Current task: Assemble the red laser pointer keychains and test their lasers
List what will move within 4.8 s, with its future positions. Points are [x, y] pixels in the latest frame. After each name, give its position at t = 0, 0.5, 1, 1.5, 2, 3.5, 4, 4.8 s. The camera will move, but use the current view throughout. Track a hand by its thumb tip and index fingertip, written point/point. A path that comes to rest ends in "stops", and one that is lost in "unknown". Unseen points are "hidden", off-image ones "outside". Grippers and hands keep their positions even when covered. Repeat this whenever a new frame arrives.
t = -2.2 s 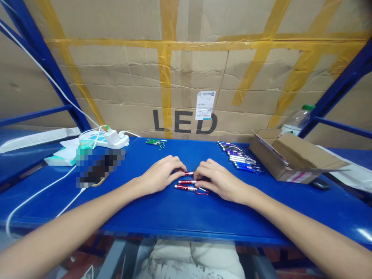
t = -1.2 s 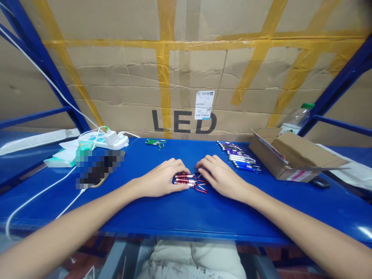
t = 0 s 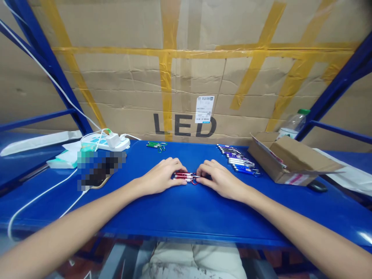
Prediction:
left hand: [187, 183]/[188, 174] [186, 180]/[186, 173] [186, 179]/[185, 172] [185, 179]/[185, 172] [184, 180]/[185, 173] [185, 181]/[185, 173] [185, 177]/[186, 174] [182, 171]/[184, 172]
right hand: [196, 179]/[199, 179] [196, 183]/[199, 177] [203, 177]/[198, 175] [206, 178]/[198, 175] [200, 178]/[200, 178] [200, 178]/[200, 178] [200, 175]/[199, 176] [197, 183]/[185, 178]

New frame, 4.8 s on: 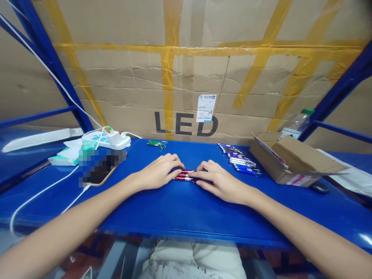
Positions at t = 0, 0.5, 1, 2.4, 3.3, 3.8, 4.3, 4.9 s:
left hand: [183, 170]/[185, 171] [183, 172]/[184, 171] [182, 174]/[185, 172] [185, 180]/[184, 174] stops
right hand: [197, 182]/[186, 177] [197, 183]/[186, 179] [197, 181]/[186, 174] [198, 178]/[199, 179] [196, 181]/[196, 177] [196, 183]/[192, 173] [196, 182]/[193, 179] [195, 186]/[189, 182]

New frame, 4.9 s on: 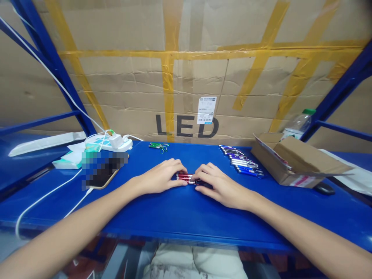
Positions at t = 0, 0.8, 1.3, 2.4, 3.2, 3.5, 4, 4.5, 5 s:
red laser pointer keychain: [187, 182] [189, 181] [190, 181] [191, 183] [195, 170] [200, 171] [201, 170] [201, 173] [202, 174]
left hand: [188, 183]/[187, 176] [187, 183]/[186, 175] [187, 182]/[186, 174] [182, 177]/[186, 173] [184, 160]/[186, 159] [170, 139]/[182, 148] [162, 134]/[184, 144] stops
right hand: [196, 188]/[191, 184] [196, 183]/[198, 183] [197, 182]/[195, 182] [196, 185]/[194, 184] [201, 175]/[193, 170] [201, 173]/[199, 175] [200, 173]/[196, 175] [200, 176]/[198, 179] [201, 177]/[201, 180]

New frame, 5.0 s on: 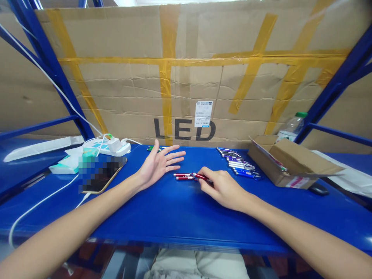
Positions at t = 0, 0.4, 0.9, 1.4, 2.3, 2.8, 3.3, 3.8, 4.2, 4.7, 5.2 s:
left hand: [161, 138]/[182, 145] [161, 139]/[182, 146] [161, 138]/[183, 147] [160, 138]/[183, 147] [163, 140]/[187, 151] stops
right hand: [200, 180]/[200, 182] [200, 181]/[200, 184] [203, 173]/[204, 177] [199, 181]/[199, 185] [201, 177]/[201, 181] [201, 178]/[202, 182] [200, 182]/[202, 186] [202, 179]/[204, 184] [202, 181]/[205, 186] [199, 183]/[200, 187] [199, 180]/[200, 184]

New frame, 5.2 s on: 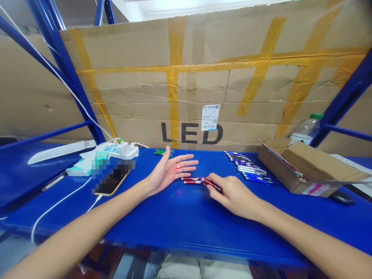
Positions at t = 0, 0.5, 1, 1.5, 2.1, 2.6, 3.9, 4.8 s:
red laser pointer keychain: [212, 184] [213, 180] [212, 181] [213, 173] [211, 179] [207, 182] [210, 176] [209, 177]
left hand: [170, 144]/[195, 155] [168, 143]/[193, 153] [167, 142]/[192, 151] [166, 142]/[193, 151] [166, 142]/[192, 151] [166, 143]/[193, 151] [167, 143]/[193, 150] [166, 142]/[189, 145]
right hand: [207, 186]/[208, 189] [208, 181]/[209, 185] [208, 182]/[208, 186] [211, 175]/[211, 180] [208, 180]/[208, 184] [206, 185]/[201, 184] [208, 178]/[203, 177] [207, 179]/[201, 178]

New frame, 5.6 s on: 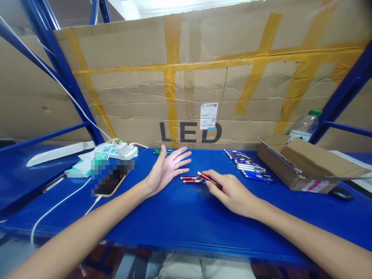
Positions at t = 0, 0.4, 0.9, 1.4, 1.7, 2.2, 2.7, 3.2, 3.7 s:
red laser pointer keychain: [208, 178] [211, 173] [210, 173] [212, 172] [206, 186] [208, 182] [210, 174] [211, 173] [208, 178]
right hand: [205, 181]/[199, 180] [209, 174]/[205, 176] [208, 175]/[202, 175] [209, 173]/[205, 174] [204, 188]/[198, 190] [205, 184]/[200, 185] [209, 178]/[205, 176] [210, 176]/[206, 174] [207, 182]/[203, 181]

